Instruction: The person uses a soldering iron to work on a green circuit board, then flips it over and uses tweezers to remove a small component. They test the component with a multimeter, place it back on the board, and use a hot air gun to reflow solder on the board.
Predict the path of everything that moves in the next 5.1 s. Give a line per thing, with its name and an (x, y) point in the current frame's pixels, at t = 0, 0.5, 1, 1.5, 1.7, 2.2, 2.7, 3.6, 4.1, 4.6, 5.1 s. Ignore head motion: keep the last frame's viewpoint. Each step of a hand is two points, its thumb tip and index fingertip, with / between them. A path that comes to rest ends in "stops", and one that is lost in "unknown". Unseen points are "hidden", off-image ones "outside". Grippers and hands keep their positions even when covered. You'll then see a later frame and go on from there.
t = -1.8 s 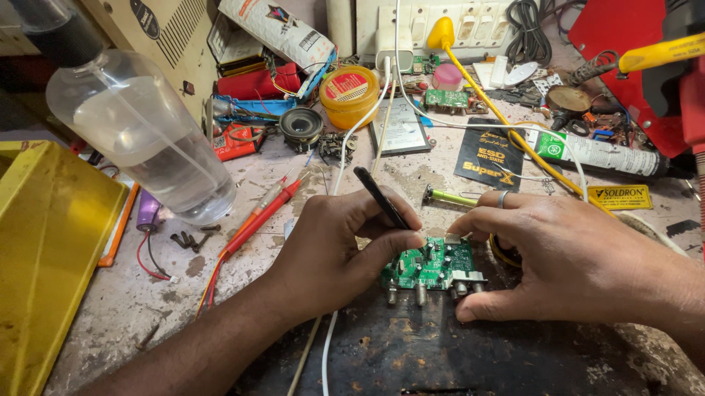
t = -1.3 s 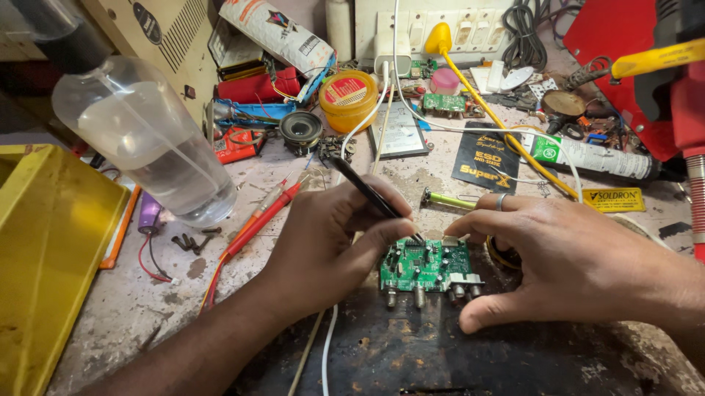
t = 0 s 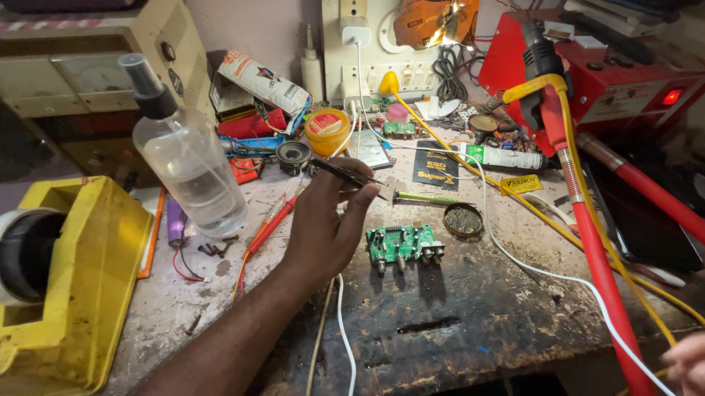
black tweezers: (346, 174) (349, 176) (350, 177) (353, 178) (350, 177) (350, 177) (348, 176) (355, 178) (346, 173) (352, 175) (367, 188)
red and black hot air gun: (546, 82) (546, 82) (546, 82) (546, 82) (546, 82) (546, 82) (550, 86) (543, 43) (517, 135) (464, 113) (449, 130)
yellow soldering iron cord: (604, 236) (548, 173) (590, 208) (592, 224) (585, 211) (543, 188) (488, 163) stops
left hand: (373, 186)/(365, 172) (373, 188)/(365, 174) (375, 188)/(366, 173) (376, 193)/(367, 180) (378, 190)/(370, 177) (376, 192)/(367, 180) (375, 190)/(367, 178) (379, 197)/(373, 190) (369, 190)/(364, 182) (374, 193)/(372, 186) (382, 206)/(382, 197)
right hand: (539, 368)/(521, 337) (602, 162)/(566, 160) (640, 151)/(628, 138) (613, 157)/(587, 155) (598, 143)/(570, 139) (596, 112)/(544, 142) (607, 125)/(568, 103) (597, 98)/(565, 91) (523, 113)/(498, 109) (461, 103)/(448, 104) (455, 117)/(443, 118)

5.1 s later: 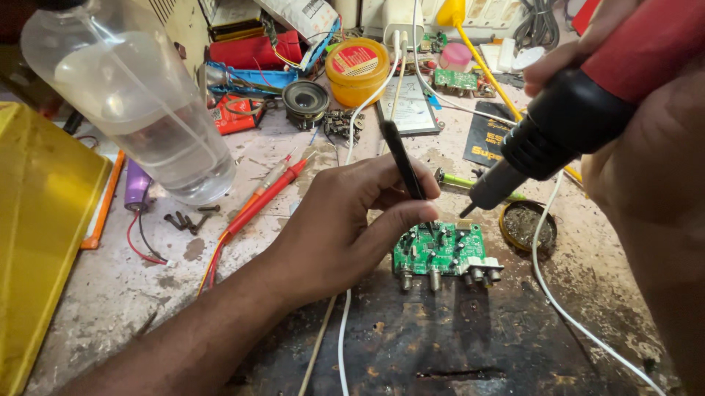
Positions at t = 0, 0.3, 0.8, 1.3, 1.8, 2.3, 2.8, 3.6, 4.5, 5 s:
black tweezers: (409, 176) (406, 173) (412, 177) (406, 155) (407, 177) (403, 192) (410, 197) stops
red and black hot air gun: (589, 99) (555, 123) (553, 116) (553, 126) (543, 131) (548, 138) (543, 145) stops
left hand: (430, 210)/(429, 192) (426, 200)/(428, 186) (434, 205)/(428, 180) (427, 176)/(421, 162) (427, 205)/(423, 180) (430, 220)/(416, 201) (431, 215)/(423, 203) (436, 219)/(426, 211) stops
right hand: (628, 74)/(572, 74) (623, 78)/(560, 76) (653, 73)/(569, 86) (654, 70)/(564, 95) (654, 90)/(558, 113) (660, 94)/(577, 96) (644, 117)/(573, 109) (637, 105)/(604, 59) (639, 105)/(607, 69) (631, 111)/(610, 55)

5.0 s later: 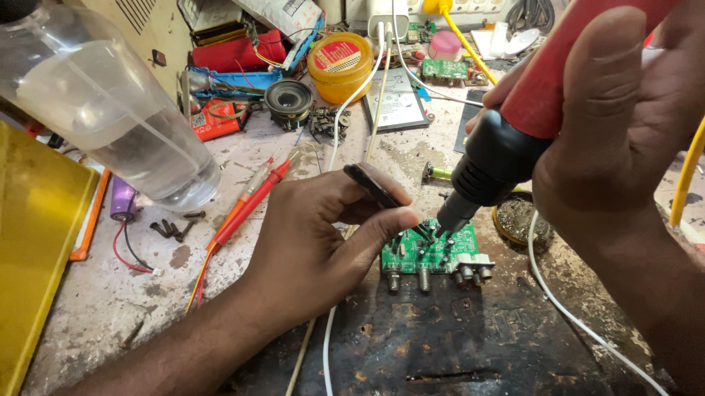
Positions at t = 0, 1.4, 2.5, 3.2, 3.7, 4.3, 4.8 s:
right hand: (605, 89)/(585, 29) (611, 85)/(572, 54) (610, 85)/(581, 35) (611, 78)/(552, 71) (613, 88)/(553, 84) (611, 88)/(553, 89) (616, 92)/(545, 110)

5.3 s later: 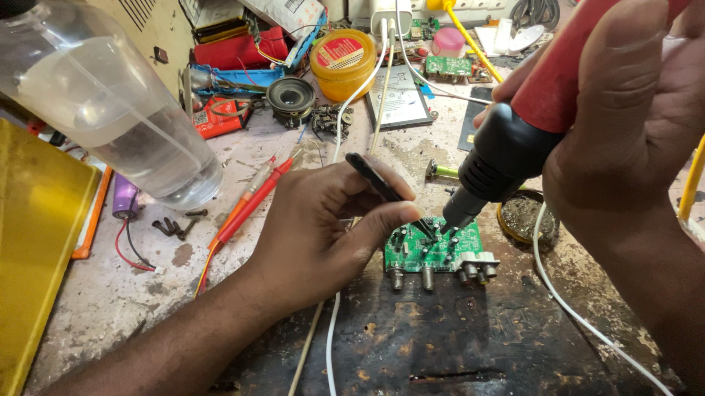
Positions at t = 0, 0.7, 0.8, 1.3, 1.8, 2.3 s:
right hand: (626, 86)/(552, 105) (618, 82)/(592, 28) (615, 85)/(590, 30) (607, 84)/(586, 22) (605, 83)/(586, 26) (611, 87)/(580, 41)

